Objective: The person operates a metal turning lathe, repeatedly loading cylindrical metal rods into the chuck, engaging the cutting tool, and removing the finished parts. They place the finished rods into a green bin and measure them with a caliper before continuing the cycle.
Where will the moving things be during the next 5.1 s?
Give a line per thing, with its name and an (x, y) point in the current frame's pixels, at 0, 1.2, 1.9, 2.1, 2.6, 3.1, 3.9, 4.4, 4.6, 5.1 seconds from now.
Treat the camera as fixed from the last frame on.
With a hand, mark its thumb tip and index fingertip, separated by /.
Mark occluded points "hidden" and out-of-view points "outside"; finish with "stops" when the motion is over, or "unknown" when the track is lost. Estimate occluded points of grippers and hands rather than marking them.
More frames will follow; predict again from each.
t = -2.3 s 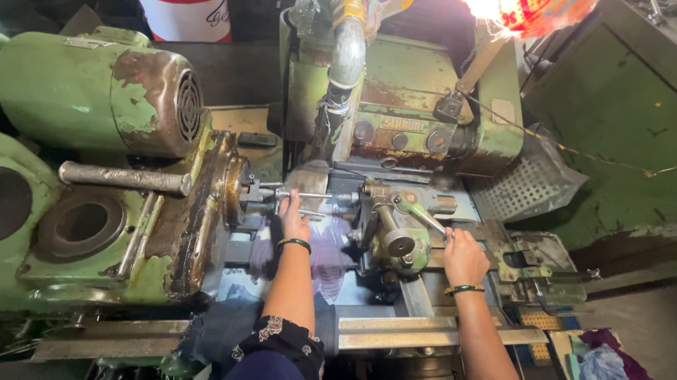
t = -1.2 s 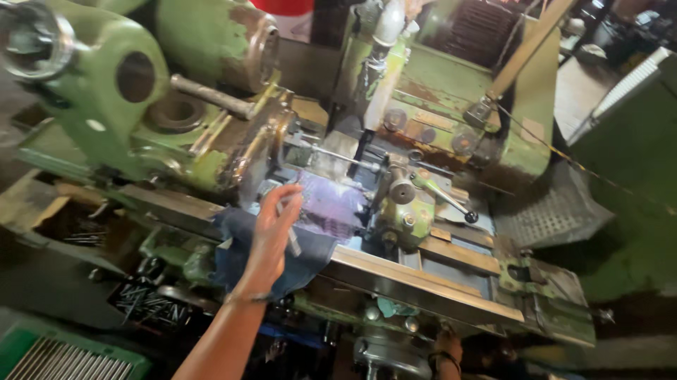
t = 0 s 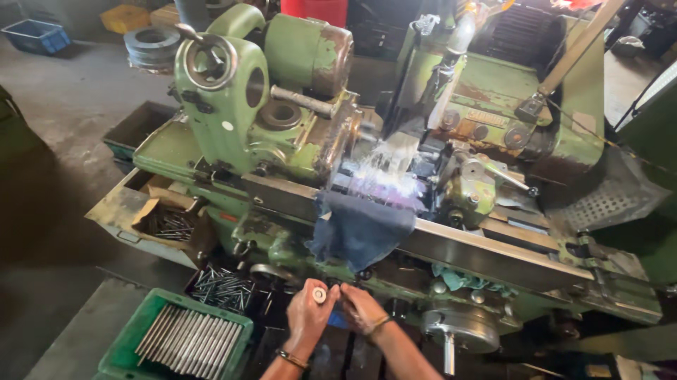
steel rod: (319, 296) (240, 325) hidden hidden hidden hidden hidden hidden hidden hidden
steel rod: hidden hidden hidden hidden outside (257, 295) (344, 296) (360, 275) (384, 280) (424, 294)
ring-shaped metal drive dog: (319, 294) (299, 276) (304, 299) (298, 305) (293, 311) (286, 306) (345, 296) hidden hidden hidden
small metal wrench: hidden (316, 288) (319, 314) (313, 314) (309, 320) (308, 309) (365, 302) (408, 314) (418, 317) (440, 322)
left hand: (337, 287)/(322, 289) (244, 328)/(243, 322) (160, 370)/(155, 366) outside outside (255, 300)/(276, 310) (331, 277)/(353, 297) (416, 315)/(398, 305) (442, 327)/(426, 320) (476, 351)/(468, 340)
right hand: (345, 284)/(340, 299) (317, 280)/(313, 283) (322, 300)/(318, 303) (316, 305)/(314, 307) (313, 311)/(309, 313) (309, 309)/(303, 309) (369, 302)/(359, 301) (416, 313)/(409, 330) (429, 319)/(433, 354) (443, 338)/(444, 359)

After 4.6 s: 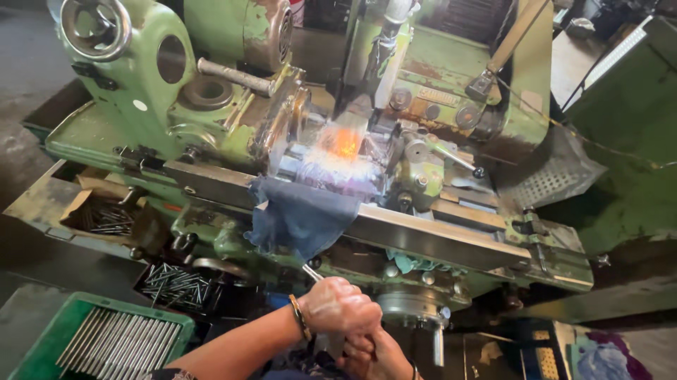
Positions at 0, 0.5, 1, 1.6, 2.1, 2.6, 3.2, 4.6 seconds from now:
steel rod: (316, 277) (359, 289) (331, 308) (301, 311) (299, 311) (302, 313) (303, 308) (340, 133)
ring-shaped metal drive dog: hidden hidden (313, 273) (271, 299) (269, 298) (273, 299) (274, 293) (326, 129)
small metal wrench: (359, 309) (384, 312) (405, 313) (408, 313) (412, 311) (413, 311) (416, 314) hidden
left hand: (375, 323)/(359, 317) (409, 344)/(401, 334) (315, 279)/(317, 276) (294, 304)/(288, 298) (294, 303)/(287, 295) (297, 304)/(290, 296) (298, 300)/(291, 292) (349, 125)/(351, 127)
right hand: (368, 312)/(371, 347) (387, 326)/(388, 348) (419, 307)/(400, 315) (418, 309)/(402, 314) (425, 309)/(408, 313) (426, 309)/(409, 312) (430, 311)/(413, 315) (460, 169)/(464, 172)

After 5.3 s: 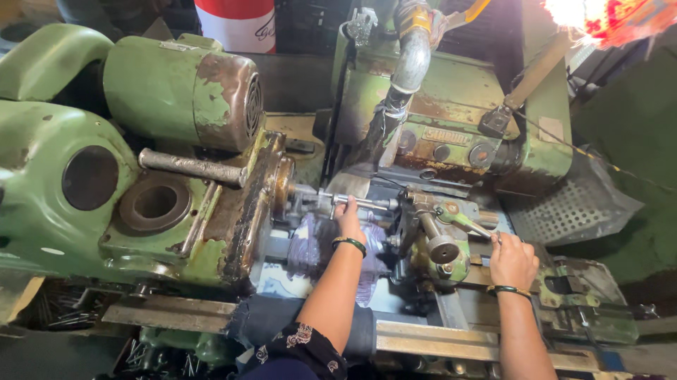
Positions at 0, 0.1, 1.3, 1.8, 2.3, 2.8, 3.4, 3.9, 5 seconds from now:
tailstock lever with black knob: (472, 226) (472, 226) (464, 231) (465, 230) (463, 227) (465, 227) (466, 230) (494, 239) (494, 239)
steel rod: (362, 204) (362, 205) (353, 222) (347, 222) (344, 221) (344, 221) (342, 222) hidden outside
steel rod: (353, 201) (353, 201) (345, 199) (333, 199) (342, 196) stops
ring-shaped metal drive dog: (332, 201) (331, 200) (324, 195) (316, 196) (318, 193) stops
left hand: (351, 196)/(353, 200) (350, 197)/(351, 200) (342, 190)/(342, 193) (334, 193)/(333, 197) (332, 196)/(335, 195) (332, 193)/(335, 194) (331, 196)/(334, 196) (331, 197)/(336, 198) outside
right hand: (493, 239)/(500, 239) (493, 240)/(500, 239) (486, 245)/(493, 254) (487, 242)/(495, 251) (485, 242)/(491, 252) (487, 239)/(494, 250) (489, 239)/(493, 252) (613, 337)/(597, 320) (397, 367)/(384, 372)

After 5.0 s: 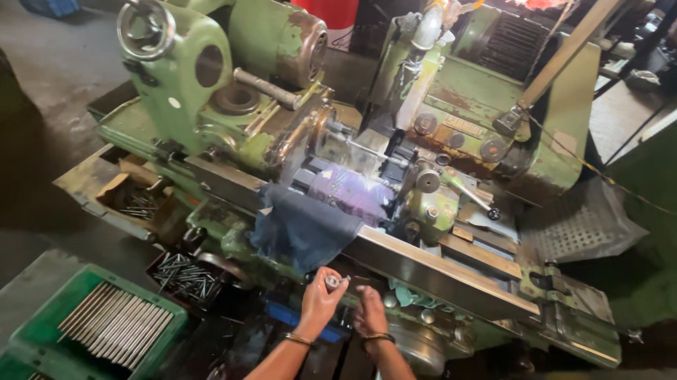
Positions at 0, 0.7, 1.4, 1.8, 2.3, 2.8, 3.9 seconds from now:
steel rod: (332, 283) (254, 297) (206, 265) (166, 308) hidden hidden hidden
ring-shaped metal drive dog: (332, 282) (257, 297) (217, 263) (236, 258) (245, 274) (259, 298) (251, 292)
small metal wrench: hidden hidden (247, 269) (251, 266) (257, 280) (272, 302) (273, 302)
left hand: (347, 280)/(337, 277) (273, 290)/(255, 296) (220, 262)/(210, 255) (167, 311)/(175, 299) (90, 329)/(89, 320) (96, 371)/(93, 363) (234, 275)/(262, 281)
right hand: (370, 288)/(358, 290) (282, 290)/(277, 301) (243, 267)/(240, 271) (253, 262)/(251, 266) (259, 274)/(257, 278) (274, 296)/(273, 301) (269, 301)/(267, 300)

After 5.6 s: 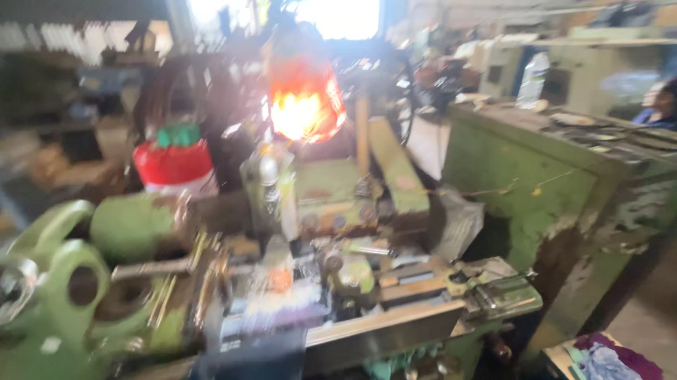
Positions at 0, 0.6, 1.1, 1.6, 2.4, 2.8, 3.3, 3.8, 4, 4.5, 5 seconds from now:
tailstock lever with black knob: (370, 249) (370, 249) (370, 249) (370, 249) (370, 249) (370, 249) (370, 249) (370, 249) (378, 257) (372, 264) (371, 262)
steel rod: hidden hidden hidden hidden hidden hidden (288, 269) (288, 269) (288, 269) (301, 281) (302, 281)
steel rod: hidden hidden outside outside outside outside outside (259, 357) (282, 273) (292, 284) (289, 283)
ring-shaped metal drive dog: hidden hidden outside outside outside outside outside (218, 354) (252, 273) (274, 287) (276, 286)

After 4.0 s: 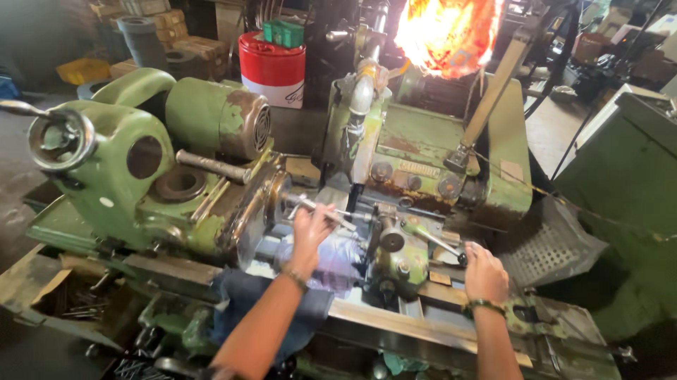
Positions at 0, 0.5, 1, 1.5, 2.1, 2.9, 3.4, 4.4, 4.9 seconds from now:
steel rod: (341, 211) (346, 224) (346, 224) (346, 224) (342, 237) (333, 246) (334, 246) (334, 247) (346, 242)
steel rod: (329, 214) (336, 223) (333, 221) (332, 220) (339, 217) (328, 221) (330, 222) (337, 226) (340, 224)
ring-shaped metal drive dog: (299, 202) (318, 219) (321, 218) (318, 217) (317, 211) (313, 219) stops
left hand: (320, 207)/(322, 210) (331, 216)/(334, 221) (334, 216)/(334, 221) (332, 215)/(332, 221) (330, 211)/(331, 216) (324, 215)/(325, 218) (324, 216)/(323, 219) (323, 219)/(326, 219) (327, 215)/(336, 221)
right hand: (468, 249)/(468, 246) (449, 257)/(454, 259) (450, 257)/(454, 258) (448, 256)/(451, 257) (449, 256)/(454, 260) (444, 260)/(449, 263) (444, 260)/(449, 264) (442, 262)/(448, 269) (462, 253)/(462, 250)

